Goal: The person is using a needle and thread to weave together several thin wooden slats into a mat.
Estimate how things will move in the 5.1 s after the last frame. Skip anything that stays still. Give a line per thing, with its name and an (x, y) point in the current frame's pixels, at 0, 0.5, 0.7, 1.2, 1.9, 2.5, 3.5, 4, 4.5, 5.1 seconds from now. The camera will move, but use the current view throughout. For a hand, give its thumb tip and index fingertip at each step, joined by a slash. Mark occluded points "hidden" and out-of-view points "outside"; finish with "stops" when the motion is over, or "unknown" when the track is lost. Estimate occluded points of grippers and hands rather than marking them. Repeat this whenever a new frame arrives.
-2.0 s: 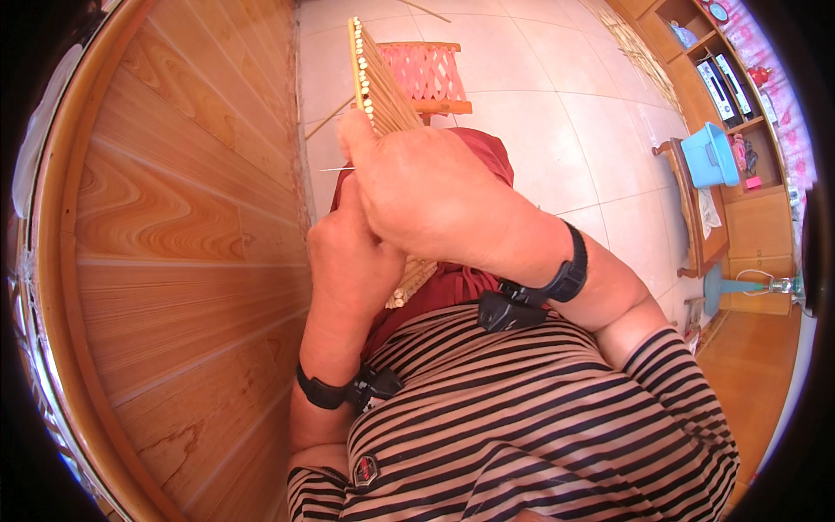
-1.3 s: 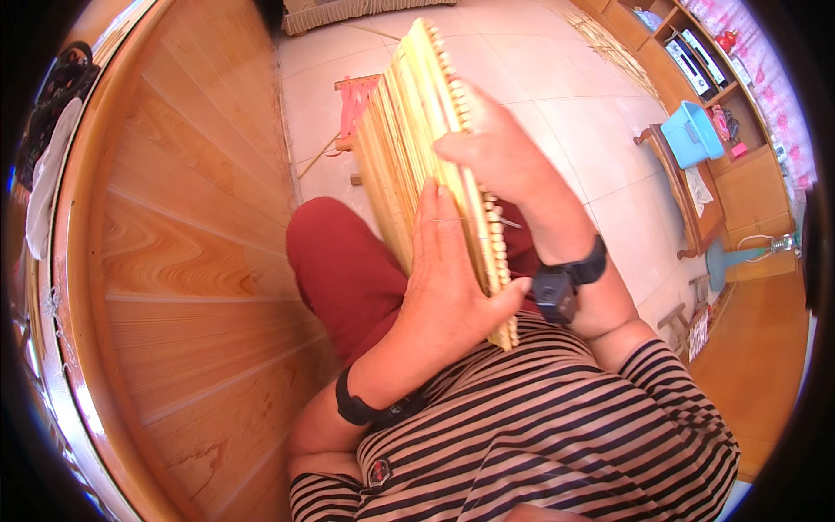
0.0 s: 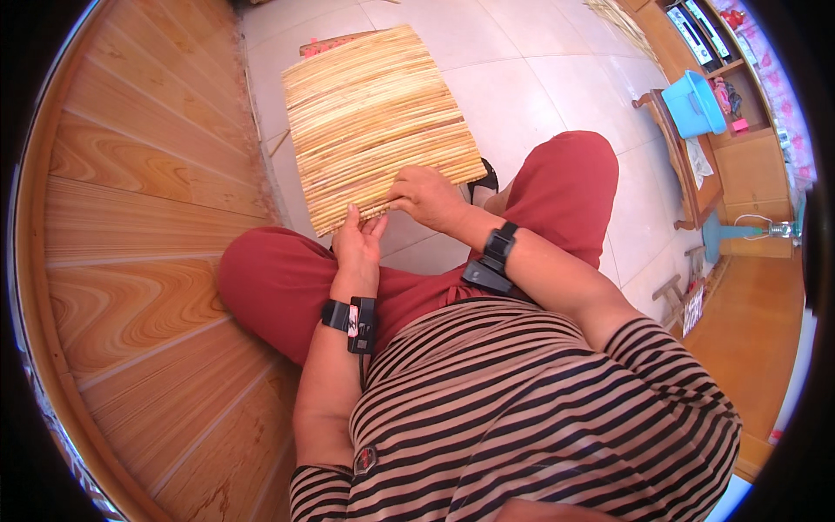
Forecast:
wooden slat mat: (376, 124) (375, 119) (372, 117) (372, 120) (368, 130) (365, 128) (323, 121) (385, 190) (374, 210) (378, 197)
needle with white thread: hidden hidden hidden hidden hidden hidden hidden (332, 194) (348, 120) (370, 114)
left hand: (351, 203)/(355, 201) (346, 206)/(347, 204) (339, 206)/(339, 205) (351, 208)/(345, 204) (345, 209)/(341, 206) (339, 206)/(336, 204) (293, 185)/(283, 182) (300, 115)/(294, 117) (227, 161)/(227, 137) (318, 130)/(293, 150)
right hand: (395, 200)/(399, 198) (368, 212)/(371, 209) (361, 213)/(366, 207) (363, 211)/(369, 207) (353, 208)/(358, 203) (357, 207)/(355, 203) (402, 143)/(394, 109) (404, 143)/(392, 130) (346, 150)/(355, 136) (405, 91)/(401, 90)

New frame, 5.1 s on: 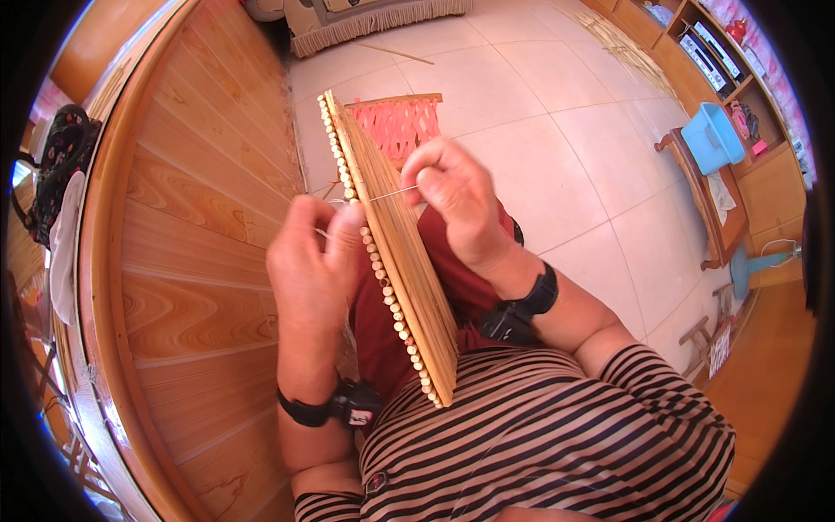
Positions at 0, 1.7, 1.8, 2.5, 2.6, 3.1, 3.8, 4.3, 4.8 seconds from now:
wooden slat mat: (398, 254) (395, 179) (393, 178) (447, 208) (446, 215) (441, 223) (448, 219) (443, 217) (452, 215)
needle with white thread: (391, 194) (376, 195) (375, 194) (439, 205) (441, 203) (442, 194) (451, 197) (446, 208) (450, 206)
left hand: (355, 204)/(337, 216) (346, 167)/(337, 154) (355, 173)/(346, 159) (434, 203)/(428, 194) (435, 201)/(429, 193) (434, 190)/(425, 185) (444, 195)/(439, 186) (430, 194)/(425, 184) (444, 206)/(440, 198)
right hand: (416, 178)/(414, 175) (447, 202)/(436, 192) (443, 201)/(432, 192) (442, 200)/(443, 215) (444, 200)/(446, 216) (448, 200)/(454, 213) (452, 200)/(455, 207) (495, 227)/(491, 241) (449, 204)/(450, 214)

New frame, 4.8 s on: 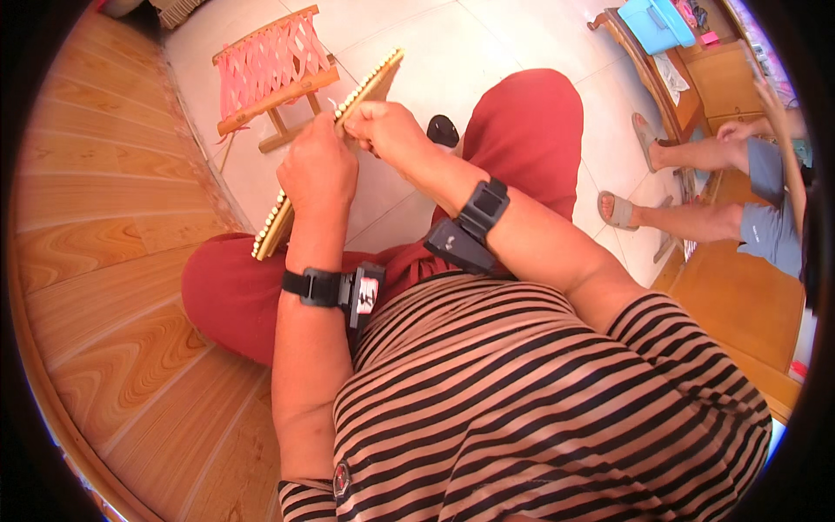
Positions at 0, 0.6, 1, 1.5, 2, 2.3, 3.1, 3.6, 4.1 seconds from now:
wooden slat mat: (350, 137) (338, 146) (342, 140) (335, 138) (340, 151) (333, 150) (341, 139) (332, 135) (348, 139)
needle with white thread: (344, 127) (406, 139) (367, 132) (361, 120) (371, 128) (337, 115) (415, 176) (434, 165) (447, 92)
left hand: (335, 129)/(329, 120) (313, 120)/(304, 102) (336, 131)/(353, 115) (318, 123)/(325, 115) (342, 137)/(342, 134) (334, 133)/(332, 117) (325, 120)/(310, 117) (290, 129)/(284, 108) (297, 137)/(290, 120)
right hand: (342, 124)/(347, 136) (425, 148)/(425, 153) (386, 137)/(389, 140) (384, 124)/(378, 132) (363, 132)/(369, 137) (356, 88)/(355, 94) (427, 213)/(440, 213) (444, 150)/(446, 163) (465, 66)/(456, 71)

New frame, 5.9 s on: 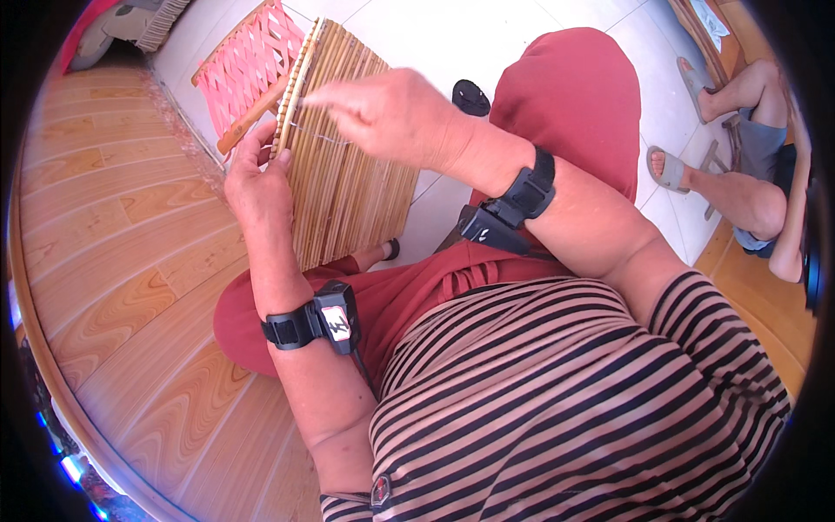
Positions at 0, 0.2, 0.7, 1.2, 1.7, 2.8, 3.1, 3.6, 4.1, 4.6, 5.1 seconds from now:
wooden slat mat: (346, 163) (349, 170) (350, 170) (350, 171) (350, 171) (350, 173) (351, 171) (355, 177) (209, 105) (260, 157) (277, 171)
needle with white thread: (303, 107) (306, 127) (305, 127) (307, 128) hidden (309, 130) (311, 128) (310, 131) (139, 226) (250, 244) (296, 250)
left hand: (285, 153)/(274, 125) (288, 153)/(277, 125) (289, 152)/(278, 124) (290, 152)/(280, 124) (289, 151)/(279, 124) (296, 154)/(282, 124) (298, 153)/(287, 126) (305, 156)/(295, 126) (88, 284)/(41, 250) (285, 293)/(272, 286) (319, 248)/(317, 222)
right hand: (348, 113)/(327, 107) (337, 133)/(318, 129) stops

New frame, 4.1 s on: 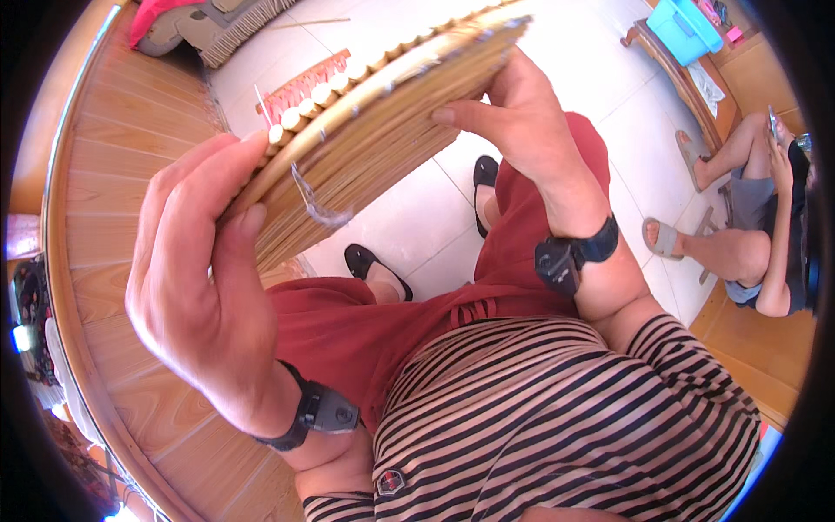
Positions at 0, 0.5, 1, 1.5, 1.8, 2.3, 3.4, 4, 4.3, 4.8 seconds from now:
wooden slat mat: (372, 137) (326, 191) (329, 209) (321, 203) (323, 205) (331, 206) stops
needle with white thread: (300, 183) (329, 240) (343, 268) (352, 283) (353, 284) (330, 279) hidden (334, 279) (326, 244) (359, 268)
left hand: (250, 196)/(254, 149) (322, 304)/(313, 295) (350, 280)/(351, 260) (348, 277)/(352, 265) (352, 277)/(354, 266) (350, 279)/(348, 269) (341, 280)/(337, 267) (348, 270)/(339, 265) (344, 273)/(342, 263) (322, 272)/(337, 269)
right hand: (432, 107)/(445, 39) (401, 205)/(385, 202) (419, 222)/(391, 221) (362, 278)/(358, 273) (360, 281)/(360, 275) (338, 274)/(334, 270) (343, 294)/(345, 285) (315, 244)/(323, 260) (315, 229)/(324, 239) (364, 263)/(367, 261)

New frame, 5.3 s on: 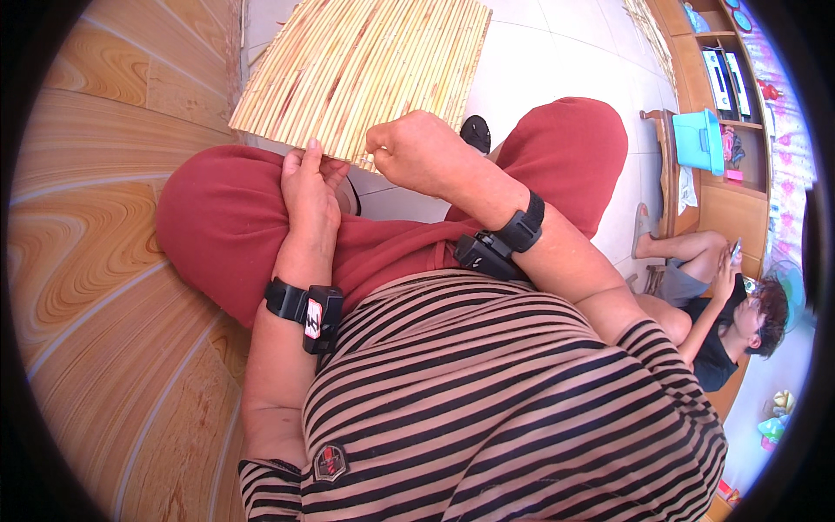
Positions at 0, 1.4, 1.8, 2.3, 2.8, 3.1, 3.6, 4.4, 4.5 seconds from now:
wooden slat mat: (365, 72) (366, 70) (365, 72) (374, 77) (379, 84) (398, 83) (463, 132) (434, 193) (432, 194)
needle with white thread: (367, 155) hidden hidden hidden hidden hidden hidden (428, 154) (423, 156)
left hand: (311, 139)/(317, 145) (317, 141)/(322, 144) (322, 140)/(326, 143) (326, 142)/(329, 149) (328, 144)/(332, 146) (345, 130)/(340, 138) (467, 93)/(461, 75) (382, 159)/(403, 138) (380, 163)/(401, 144)
right hand: (383, 149)/(378, 151) (378, 154)/(378, 154) (381, 162)/(381, 157) (371, 180)/(373, 178) (355, 184)/(352, 164) (381, 163)/(373, 134) (517, 95)/(513, 77) (420, 160)/(413, 160) (414, 164)/(410, 163)

